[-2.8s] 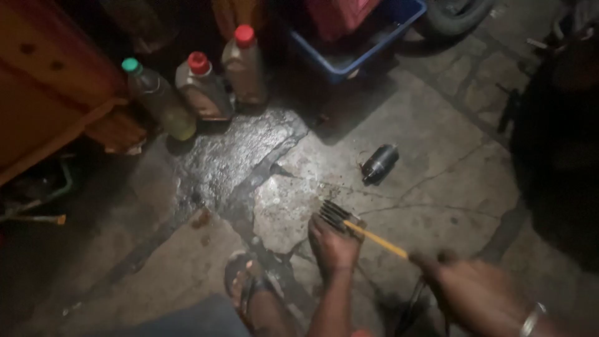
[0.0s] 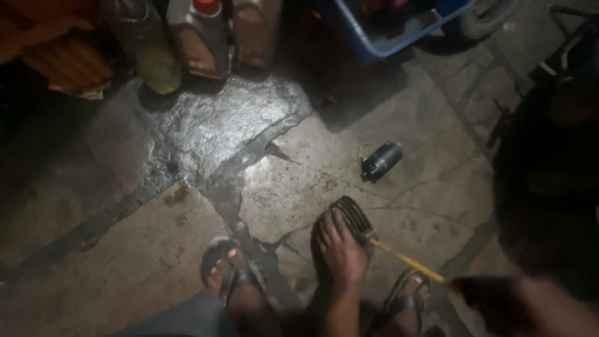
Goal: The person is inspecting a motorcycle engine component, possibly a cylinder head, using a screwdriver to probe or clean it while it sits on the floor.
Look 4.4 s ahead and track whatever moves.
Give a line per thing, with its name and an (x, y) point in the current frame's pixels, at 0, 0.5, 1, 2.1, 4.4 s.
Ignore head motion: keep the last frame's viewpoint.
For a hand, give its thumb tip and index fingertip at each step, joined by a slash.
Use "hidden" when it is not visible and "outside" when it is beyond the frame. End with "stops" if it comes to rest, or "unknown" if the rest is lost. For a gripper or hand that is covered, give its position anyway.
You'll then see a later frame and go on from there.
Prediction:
finned metal engine cylinder block: (352, 220) (362, 227) (355, 227) (355, 223) (393, 233)
long yellow screwdriver with dark handle: (429, 272) (431, 291) (434, 308) (461, 283) (415, 288)
left hand: (371, 238)/(334, 209) (374, 248)/(344, 215) (382, 247)/(335, 215) (381, 239)/(335, 206) (256, 226)/(266, 213)

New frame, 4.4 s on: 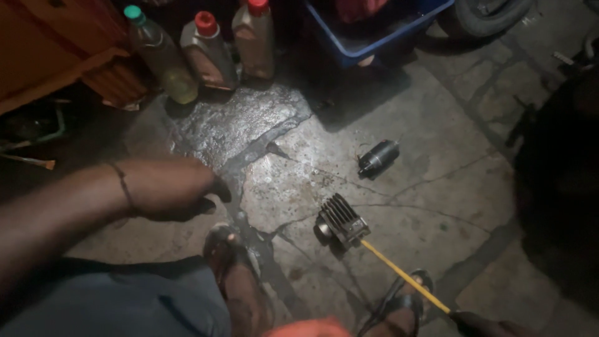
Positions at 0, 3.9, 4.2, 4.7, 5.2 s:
finned metal engine cylinder block: (342, 222) (351, 233) (352, 232) (350, 236) (345, 238)
long yellow screwdriver with dark handle: (432, 299) hidden hidden (426, 306) (413, 304)
left hand: (209, 213)/(226, 205) (324, 250)/(348, 203) (322, 248)/(352, 201) (325, 244)/(342, 210) (320, 247)/(341, 211)

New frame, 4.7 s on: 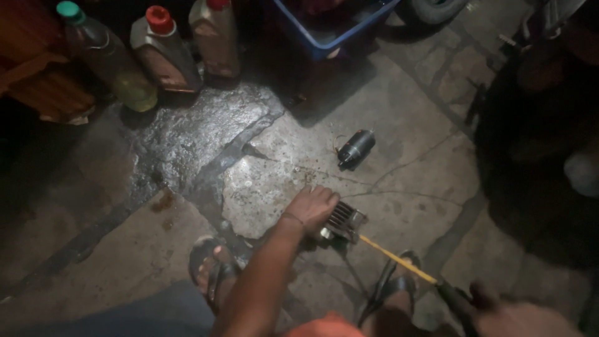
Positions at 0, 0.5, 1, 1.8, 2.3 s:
finned metal engine cylinder block: (343, 222) (340, 224) (336, 225) (336, 225) (326, 216)
long yellow screwdriver with dark handle: (421, 273) (411, 274) (406, 277) (428, 290) (396, 319)
left hand: (322, 233)/(334, 198) (318, 237)/(334, 200) (316, 244)/(328, 203) (320, 246)/(324, 203) (324, 220)/(303, 197)
right hand: (474, 318)/(454, 292) (461, 308)/(456, 304) (460, 329)/(453, 296) outside/(462, 307) outside/(505, 322)

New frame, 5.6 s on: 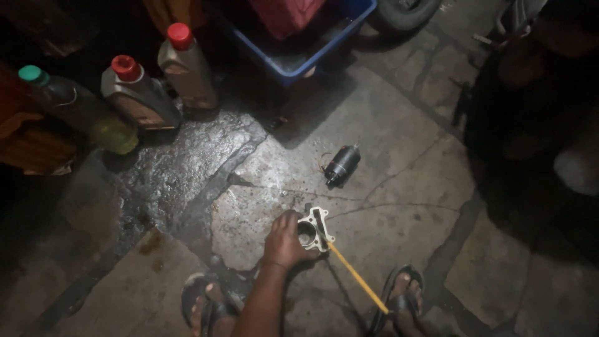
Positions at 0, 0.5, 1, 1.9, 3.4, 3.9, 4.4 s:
long yellow screwdriver with dark handle: hidden hidden (375, 286) (376, 281) (377, 281) (376, 274) (376, 267)
left hand: (319, 253)/(300, 216) (325, 248)/(296, 215) (330, 250)/(294, 217) (329, 247)/(296, 218) (329, 246)/(301, 217) stops

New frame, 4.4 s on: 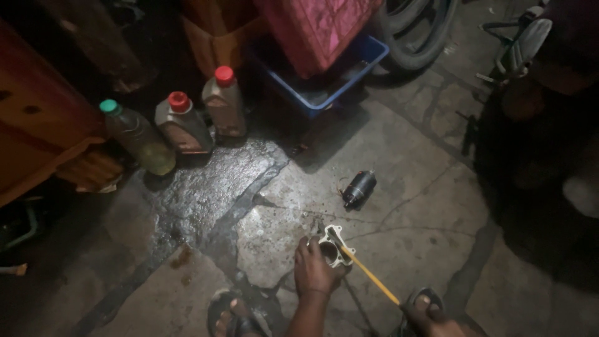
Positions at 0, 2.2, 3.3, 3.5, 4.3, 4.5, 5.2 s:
finned metal engine cylinder block: (334, 247) (337, 252) (332, 255) (322, 256) stops
long yellow screwdriver with dark handle: (389, 294) (401, 309) (397, 291) (396, 296) (392, 293) (386, 288) (390, 293)
left hand: (348, 268)/(317, 239) (344, 250)/(326, 234) (314, 262)/(311, 228) (235, 227)/(236, 224) (172, 299)/(164, 291) (176, 294)/(170, 287) (184, 283)/(184, 283)
right hand: (416, 323)/(400, 307) (425, 332)/(420, 308) (428, 333)/(411, 307) (431, 329)/(413, 306) (433, 336)/(404, 302) (430, 331)/(405, 313) outside/(405, 309)

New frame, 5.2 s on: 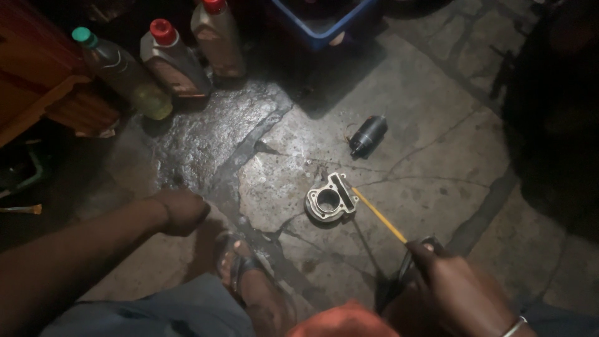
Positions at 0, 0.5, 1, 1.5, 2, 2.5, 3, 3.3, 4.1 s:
left hand: (194, 221)/(194, 221) (194, 220)/(195, 218) (196, 221)/(198, 220) (199, 220)/(201, 219) (198, 221)/(198, 220) (197, 219)/(199, 220) (197, 218)/(199, 220) (198, 219)/(202, 220) (200, 218)/(209, 216)

